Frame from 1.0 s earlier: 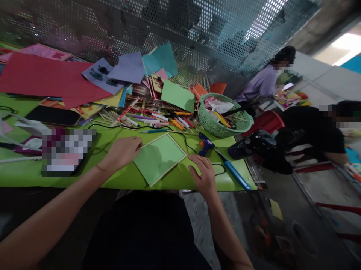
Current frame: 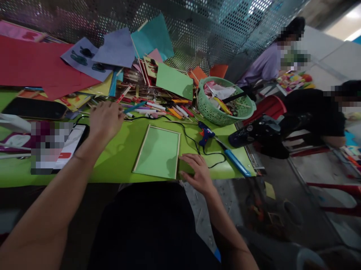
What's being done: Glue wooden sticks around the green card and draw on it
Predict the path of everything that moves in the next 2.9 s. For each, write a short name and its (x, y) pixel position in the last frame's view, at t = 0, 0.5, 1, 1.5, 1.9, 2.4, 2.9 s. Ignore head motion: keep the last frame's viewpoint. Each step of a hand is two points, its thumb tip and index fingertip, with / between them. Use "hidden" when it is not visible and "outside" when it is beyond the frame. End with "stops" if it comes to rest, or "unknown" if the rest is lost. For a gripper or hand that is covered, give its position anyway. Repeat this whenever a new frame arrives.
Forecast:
teal craft knife: (134, 107) (126, 107) stops
left hand: (126, 115)/(123, 112) (149, 130)/(148, 130) (144, 129)/(146, 124) stops
right hand: (180, 171)/(179, 158) (176, 174)/(176, 159) (179, 147)/(175, 135) (176, 143)/(174, 130) (175, 141)/(174, 130) (175, 141)/(175, 129) (177, 150)/(175, 134)

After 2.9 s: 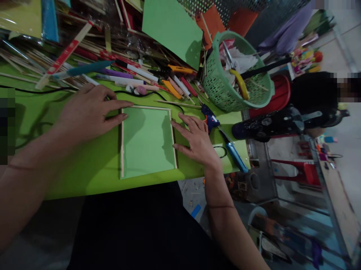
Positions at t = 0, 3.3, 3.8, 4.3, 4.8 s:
green card framed with wooden sticks: (148, 140) (150, 143) (144, 142) (135, 140) (132, 132)
left hand: (127, 113)/(129, 104) (117, 110)/(117, 107) (115, 116)/(100, 125) (109, 109)/(106, 111) (105, 106)/(109, 97)
right hand: (172, 145)/(171, 122) outside/(143, 238) (142, 187)/(132, 178) (154, 177)/(133, 174) (169, 157)/(152, 150)

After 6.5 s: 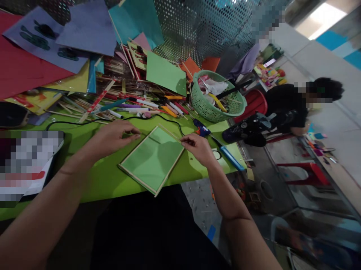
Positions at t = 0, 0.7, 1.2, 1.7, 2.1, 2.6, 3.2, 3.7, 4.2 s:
thin wooden stick: (170, 141) (190, 114) (178, 128) (172, 135) (170, 135) (169, 136) (173, 137) stops
left hand: (139, 136)/(139, 136) (170, 134)/(169, 135) (154, 128)/(154, 131) (154, 126)/(154, 127) (153, 128)/(153, 129) (154, 128)/(156, 129) stops
right hand: (183, 143)/(180, 142) (180, 124)/(183, 124) (197, 125)/(209, 109) (186, 141)/(184, 142) (183, 140)/(180, 142) (181, 140)/(179, 142) (188, 145)/(186, 145) stops

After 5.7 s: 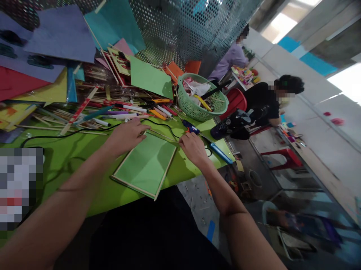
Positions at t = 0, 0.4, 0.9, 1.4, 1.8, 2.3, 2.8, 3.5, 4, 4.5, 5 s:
thin wooden stick: (164, 135) (164, 135) (150, 123) (137, 114) (138, 114) (134, 114) (134, 115) (133, 115) (134, 115) (129, 112) (123, 109)
orange-handled cutting pliers: (158, 101) (158, 101) (158, 101) (159, 102) (160, 104) (156, 116) (147, 120) (146, 122) (150, 118) (153, 119) (157, 108)
left hand: (144, 134)/(148, 129) (156, 134)/(161, 130) (148, 126)/(147, 130) (133, 115)/(137, 118) (130, 112)/(133, 117) (127, 109)/(132, 115) (131, 112)/(133, 120) (132, 116)/(135, 121) (131, 115)/(135, 121) unknown
right hand: (181, 142)/(181, 143) (171, 135)/(173, 137) (155, 123)/(154, 125) (156, 115)/(154, 101) (155, 113)/(157, 101) (152, 122)/(148, 110) (142, 128)/(140, 117) (145, 129)/(144, 125) (147, 126)/(144, 120) (150, 127)/(145, 120) (154, 119)/(154, 110)

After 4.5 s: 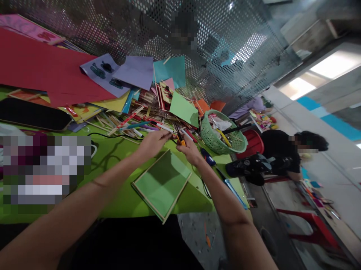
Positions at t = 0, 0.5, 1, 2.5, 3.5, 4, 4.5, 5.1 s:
thin wooden stick: (164, 130) (161, 126) (172, 135) (178, 157) (180, 157) (180, 158) (179, 159) (182, 160)
orange-handled cutting pliers: (182, 140) (184, 132) hidden (192, 132) stops
right hand: (177, 147)/(174, 139) (180, 140)/(181, 132) (177, 139)/(173, 136) (188, 165)/(185, 166) (191, 164)/(190, 166) (192, 165)/(191, 168) (191, 166)/(189, 168) (194, 168)/(192, 169)

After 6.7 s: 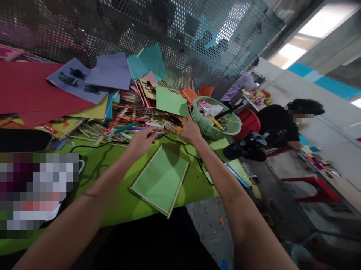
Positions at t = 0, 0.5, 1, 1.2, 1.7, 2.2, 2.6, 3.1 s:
orange-handled cutting pliers: (180, 124) (176, 130) (175, 130) (175, 130) (175, 132) (175, 134) (175, 133) hidden
left hand: (157, 134)/(161, 131) (160, 134)/(163, 133) (159, 134)/(162, 134) (159, 134)/(162, 135) (161, 134)/(164, 135) (161, 136)/(163, 136) (162, 134)/(164, 137) (161, 135)/(163, 141)
right hand: (178, 130)/(181, 121) (171, 136)/(167, 131) (170, 137)/(166, 128) (170, 137)/(165, 128) (170, 138)/(165, 130) (172, 140)/(167, 135) (171, 141)/(163, 133) unknown

